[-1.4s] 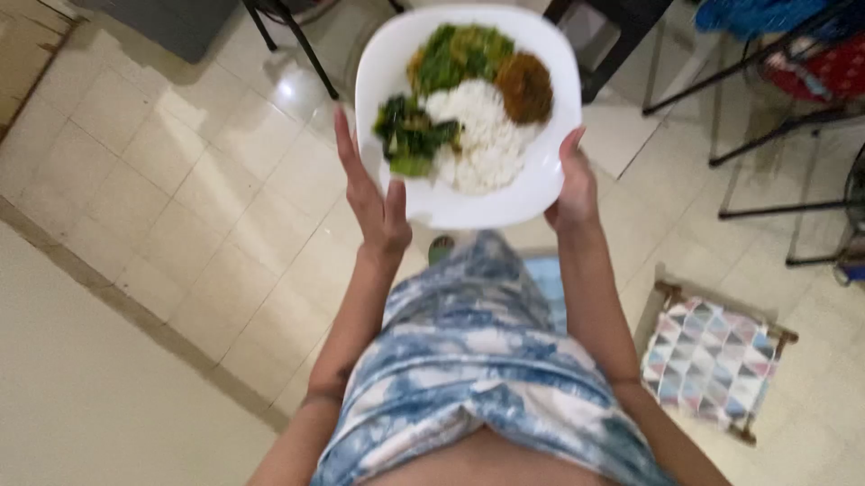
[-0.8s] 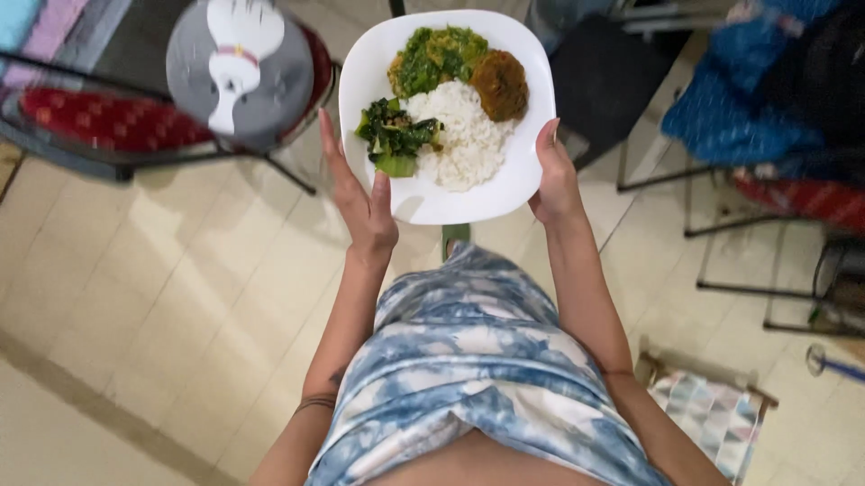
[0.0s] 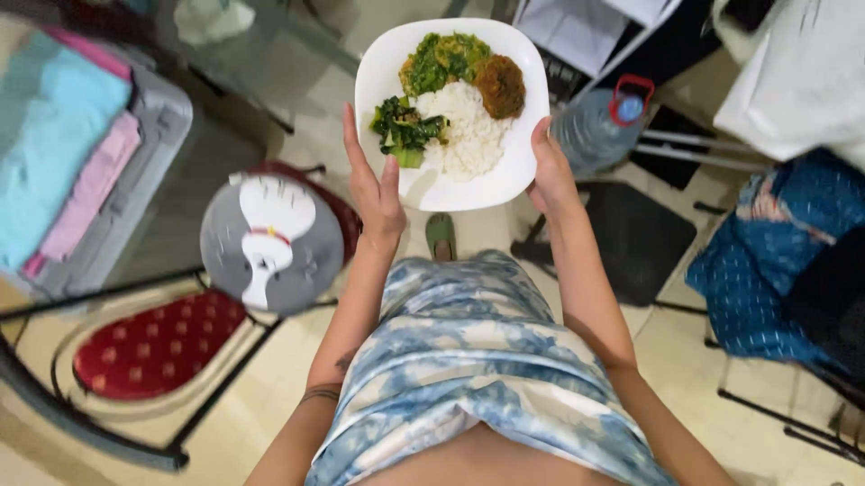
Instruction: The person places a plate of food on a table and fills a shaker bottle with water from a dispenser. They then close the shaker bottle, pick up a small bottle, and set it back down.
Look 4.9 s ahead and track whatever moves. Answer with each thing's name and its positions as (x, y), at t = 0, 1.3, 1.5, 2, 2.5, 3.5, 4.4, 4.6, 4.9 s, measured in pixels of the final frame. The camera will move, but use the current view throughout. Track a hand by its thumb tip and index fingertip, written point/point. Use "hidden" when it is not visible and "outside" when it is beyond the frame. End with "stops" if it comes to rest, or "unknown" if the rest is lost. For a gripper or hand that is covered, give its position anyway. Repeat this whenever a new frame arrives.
white plate of rice and vegetables: (451, 115) (446, 144) (440, 143) (432, 134) (425, 75) (410, 100) stops
left hand: (394, 156)/(346, 105) (377, 167)/(386, 158) (373, 167)/(385, 160) (369, 152)/(381, 150) (352, 79)/(349, 73) (478, 43)/(455, 12) (543, 7)/outside outside outside
right hand: (547, 119)/(512, 108) (496, 122)/(490, 120) (488, 119)/(481, 117) (479, 113)/(478, 113) (485, 47)/(493, 80) outside (572, 47)/outside (660, 28)/outside outside

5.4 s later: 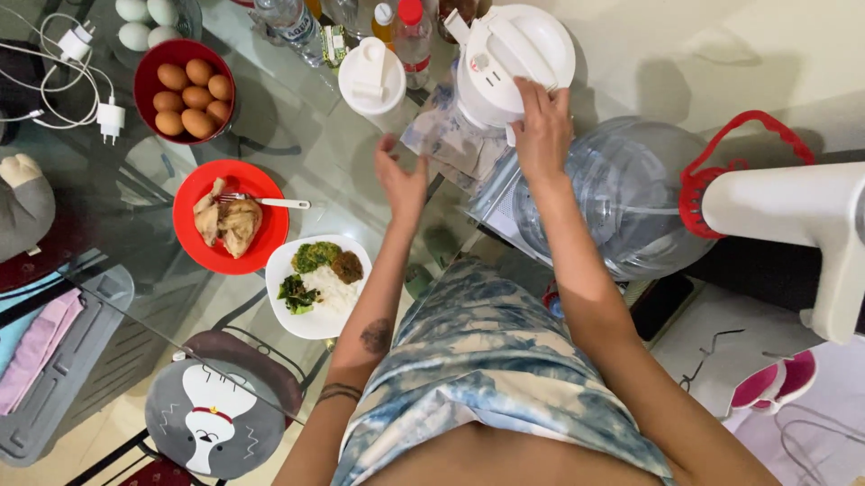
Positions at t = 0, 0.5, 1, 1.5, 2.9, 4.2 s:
white rice cooker lid: (519, 57) (497, 66) (500, 81) (500, 101) hidden (331, 138)
translucent shaker bottle: (380, 105) (355, 133) (351, 140) (360, 196) (295, 246) (318, 225)
white shaker bottle lid: (372, 77) (352, 97) (352, 106) (369, 162) (397, 166) hidden
left hand: (425, 157)/(388, 136) (400, 125)/(322, 112) (387, 119)/(318, 109) (407, 174)/(335, 153) (405, 234)/(345, 184) (414, 238)/(321, 204)
right hand: (516, 126)/(517, 80) (506, 130)/(507, 85) (490, 135)/(501, 93) (478, 137)/(487, 123) (487, 131)/(453, 107) (423, 180)/(395, 198)

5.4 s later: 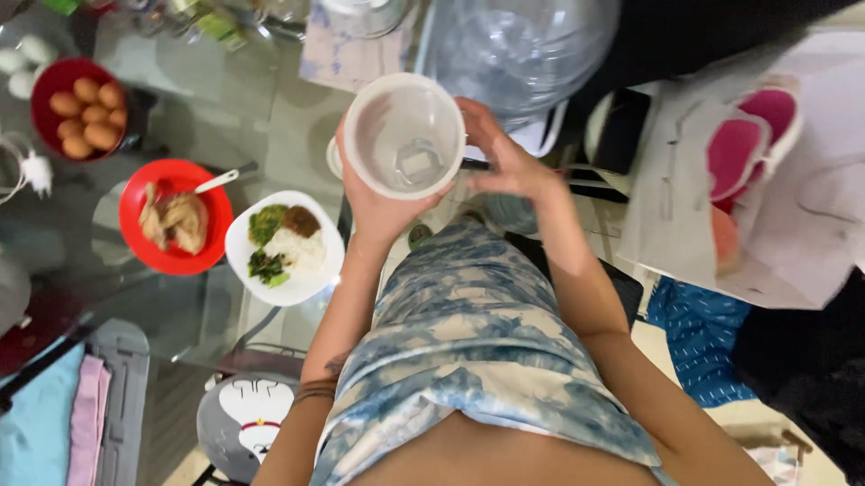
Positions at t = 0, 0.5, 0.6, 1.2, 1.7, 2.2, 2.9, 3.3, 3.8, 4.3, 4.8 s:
translucent shaker bottle: (406, 139) (453, 147) (452, 151) (522, 148) (528, 144) (530, 142) (522, 132) (511, 123) (505, 120) (516, 109) (517, 107)
left hand: (449, 183)/(364, 103) (495, 205)/(425, 119) (493, 204)/(420, 122) (543, 210)/(488, 113) (548, 208)/(495, 106) (550, 205)/(496, 103) (547, 193)/(485, 91) (540, 192)/(474, 88) (536, 190)/(465, 87) (535, 193)/(455, 85) (534, 183)/(465, 87)
right hand: (467, 191)/(460, 106) (478, 232)/(488, 139) (524, 188)/(531, 109) (639, 10)/outside (669, 25)/outside (664, 30)/outside (646, 80)/(692, 26) (517, 235)/(556, 100) (488, 207)/(530, 91) (480, 194)/(540, 82) (483, 195)/(536, 80)

